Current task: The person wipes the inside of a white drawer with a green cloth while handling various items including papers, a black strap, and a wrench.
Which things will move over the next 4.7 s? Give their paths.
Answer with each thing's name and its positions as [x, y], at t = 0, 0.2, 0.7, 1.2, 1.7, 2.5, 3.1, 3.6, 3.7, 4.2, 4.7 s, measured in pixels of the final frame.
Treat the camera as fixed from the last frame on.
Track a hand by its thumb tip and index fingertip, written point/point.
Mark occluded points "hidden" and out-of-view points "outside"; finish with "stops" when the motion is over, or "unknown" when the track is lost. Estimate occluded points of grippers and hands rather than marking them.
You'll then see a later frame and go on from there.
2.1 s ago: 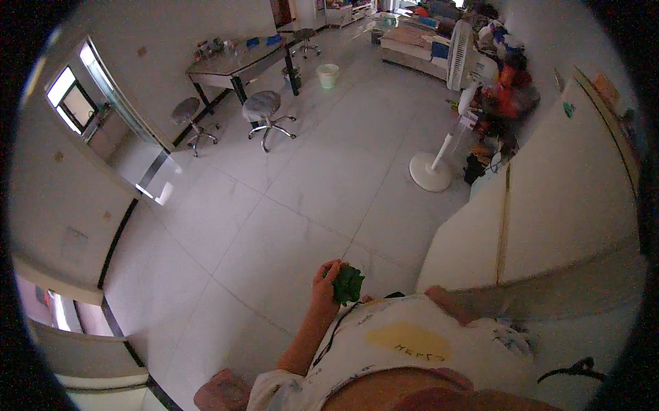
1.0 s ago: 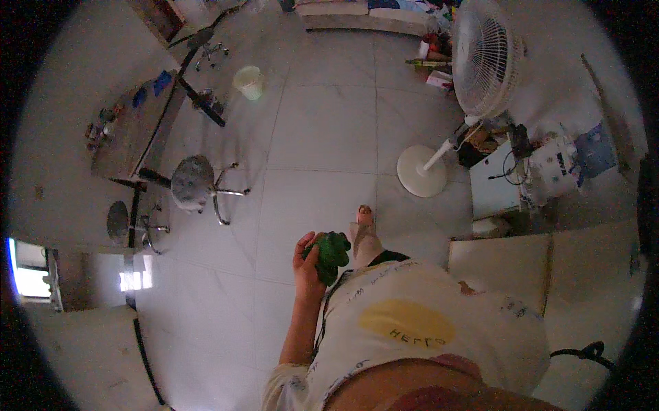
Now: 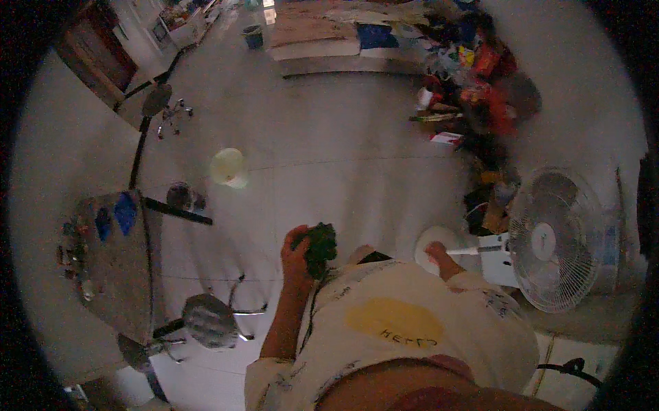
green cloth: [319, 248] [301, 214] [256, 116] [232, 60] [219, 49] [207, 20] [198, 17] [203, 5] [204, 3] outside outside
translucent plastic bag with black zipper: hidden hidden hidden [210, 93] hidden hidden hidden [190, 16] [189, 15] outside outside
left hand: [310, 240]/[306, 230] [290, 205]/[289, 197] [241, 111]/[242, 111] [226, 57]/[226, 56] [213, 46]/[216, 47] [203, 20]/[206, 21] [193, 15]/[196, 17] [192, 17]/[197, 17] [194, 16]/[198, 15] outside outside
right hand: [431, 250]/[430, 248] [430, 259]/[431, 261] [307, 107]/[309, 106] [236, 56]/[236, 59] [220, 45]/[223, 47] [205, 18]/[206, 19] [199, 17]/[200, 18] [196, 13]/[192, 14] [195, 12]/[192, 13] outside outside

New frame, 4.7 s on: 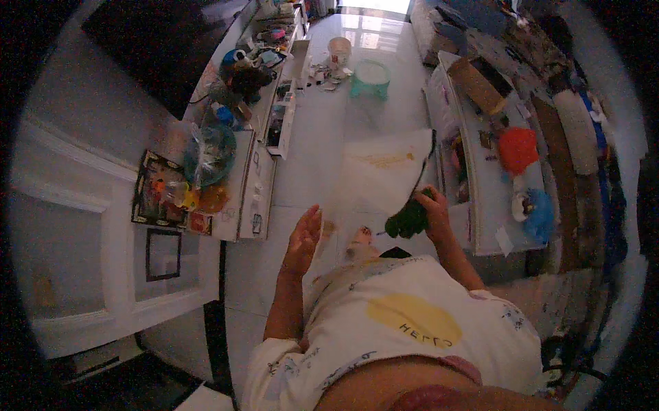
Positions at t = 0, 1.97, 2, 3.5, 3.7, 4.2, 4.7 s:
green cloth: [409, 219] [398, 42] [397, 43] [352, 34] [355, 38] [346, 55] [348, 61]
translucent plastic bag with black zipper: [379, 180] [374, 4] [372, 6] [317, 12] [328, 28] [327, 60] [314, 65]
left hand: [305, 228]/[317, 209] [357, 45]/[352, 51] [357, 44]/[351, 50] [339, 31]/[333, 28] [348, 39]/[345, 40] [336, 71]/[335, 73] [323, 79]/[322, 81]
right hand: [418, 195]/[418, 195] [398, 36]/[398, 38] [397, 37]/[397, 40] [351, 33]/[349, 36] [354, 38]/[352, 40] [343, 55]/[343, 58] [350, 58]/[344, 62]

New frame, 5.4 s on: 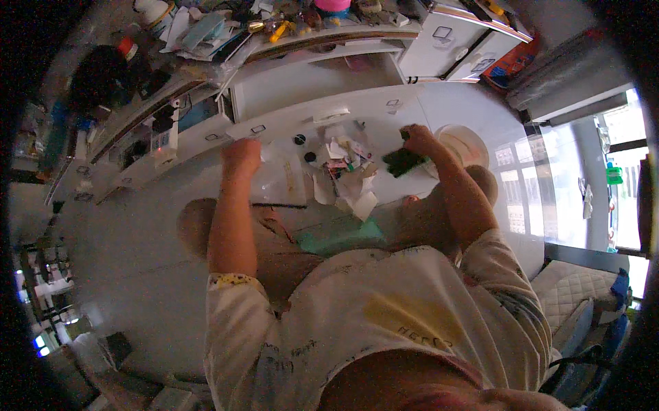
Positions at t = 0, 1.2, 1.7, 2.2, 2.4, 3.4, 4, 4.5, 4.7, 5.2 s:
green cloth: [404, 158] [403, 131] [401, 119] [398, 120] [401, 117] [366, 89] [368, 80] [268, 114] [277, 117] [258, 121]
translucent plastic bag with black zipper: [276, 177] [252, 161] [228, 165] stops
pink printed paper: [356, 63] [356, 63] [361, 67] [354, 72] [344, 92] [357, 169] stops
left hand: [248, 152]/[250, 151] [252, 166]/[246, 157] [351, 77]/[353, 73] [338, 86]/[339, 77] [324, 109]/[324, 95] [288, 120]/[272, 133] [289, 127]/[277, 139] [272, 128]/[262, 141] [269, 130]/[257, 148] [270, 130]/[258, 146]
right hand: [406, 143]/[403, 135] [395, 121]/[388, 108] [405, 128]/[391, 110] [405, 126]/[393, 111] [405, 117]/[395, 104] [357, 102]/[356, 88] [360, 78]/[361, 72] [272, 120]/[258, 112] [307, 117]/[288, 114] [261, 125]/[245, 118]

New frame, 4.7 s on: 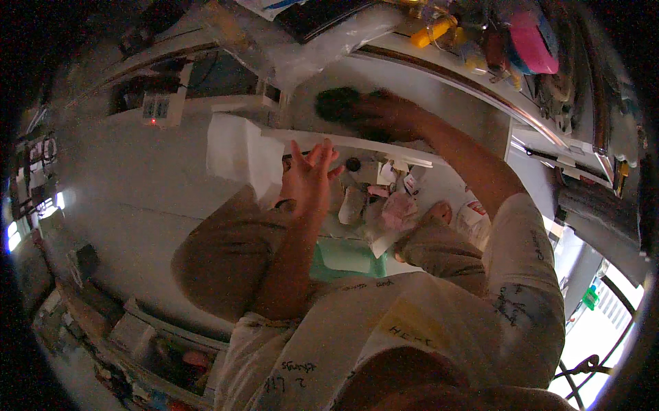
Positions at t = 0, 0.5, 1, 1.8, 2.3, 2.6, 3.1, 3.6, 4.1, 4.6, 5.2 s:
green cloth: [340, 105] [312, 95] [453, 117] [470, 125] [440, 144] [310, 119] [417, 140] [444, 104] [339, 90] [440, 86] [322, 99]
left hand: [328, 147]/[298, 144] [328, 145]/[300, 141] [327, 138]/[310, 139] [325, 136]/[302, 137] [332, 140]/[324, 133] [328, 142]/[323, 140] [330, 146]/[322, 137] [373, 160]/[363, 130] [378, 166]/[386, 138] [381, 172]/[388, 140] [383, 172]/[389, 141]
right hand: [377, 126]/[356, 109] [313, 102]/[296, 84] [458, 132]/[449, 109] [467, 123]/[470, 115] [430, 143]/[439, 146] [314, 125]/[315, 119] [411, 136]/[405, 132] [444, 122]/[444, 100] [370, 129]/[340, 113] [440, 94]/[441, 72] [336, 97]/[314, 90]

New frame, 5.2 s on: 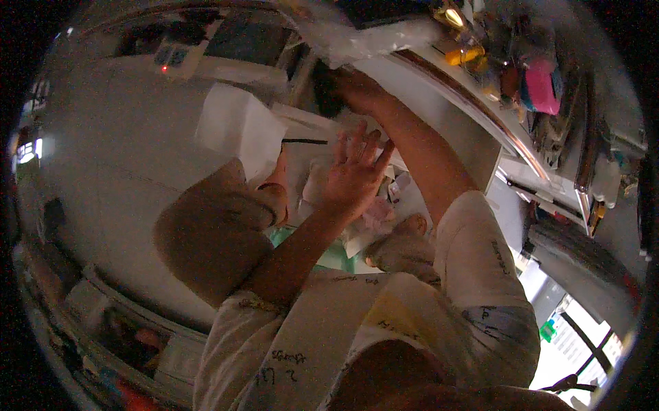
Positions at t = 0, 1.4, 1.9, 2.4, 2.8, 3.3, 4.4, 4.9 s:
green cloth: [327, 92] [325, 68] [331, 64] [313, 85] [498, 159] [485, 148] [404, 158] [372, 150]
left hand: [377, 171]/[390, 142] [389, 168]/[393, 141] [385, 167]/[390, 143] [375, 164]/[387, 136] [371, 165]/[383, 132] [371, 167]/[381, 135] [352, 148]/[376, 117] [348, 152]/[376, 117]
right hand: [341, 94]/[322, 82] [336, 70]/[329, 44] [331, 70]/[329, 55] [345, 96]/[338, 79] [499, 162]/[506, 151] [488, 161]/[489, 154] [406, 168]/[413, 161] [353, 167]/[357, 161]

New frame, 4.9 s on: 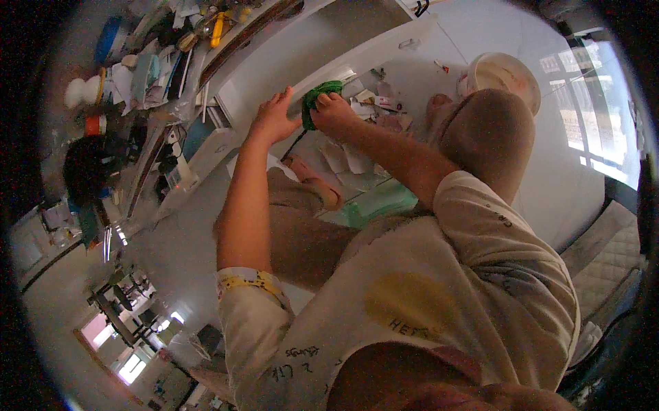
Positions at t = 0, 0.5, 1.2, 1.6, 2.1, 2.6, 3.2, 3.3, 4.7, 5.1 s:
green cloth: [318, 101] [394, 50] [296, 104] [354, 115] [430, 92] [424, 101] [406, 96] [405, 96] [423, 120] [423, 120]
translucent plastic bag with black zipper: [273, 161] [273, 161] [273, 161] [273, 161] [273, 161] [273, 161] [261, 153] [261, 153] [324, 94] [341, 114]
left hand: [296, 120]/[286, 86] [302, 124]/[284, 87] [297, 120]/[287, 83] [304, 121]/[288, 86] [312, 154]/[301, 144] [307, 165]/[299, 159] [234, 181]/[231, 172] [231, 182]/[226, 173] [241, 151]/[243, 141] [290, 69]/[265, 49]
right hand: [322, 122]/[320, 116] [384, 53]/[388, 52] [292, 127]/[286, 119] [348, 96]/[342, 103] [424, 83]/[424, 83] [419, 104]/[425, 95] [405, 89]/[409, 79] [406, 89]/[410, 78] [391, 2]/outside [338, 50]/[339, 43]

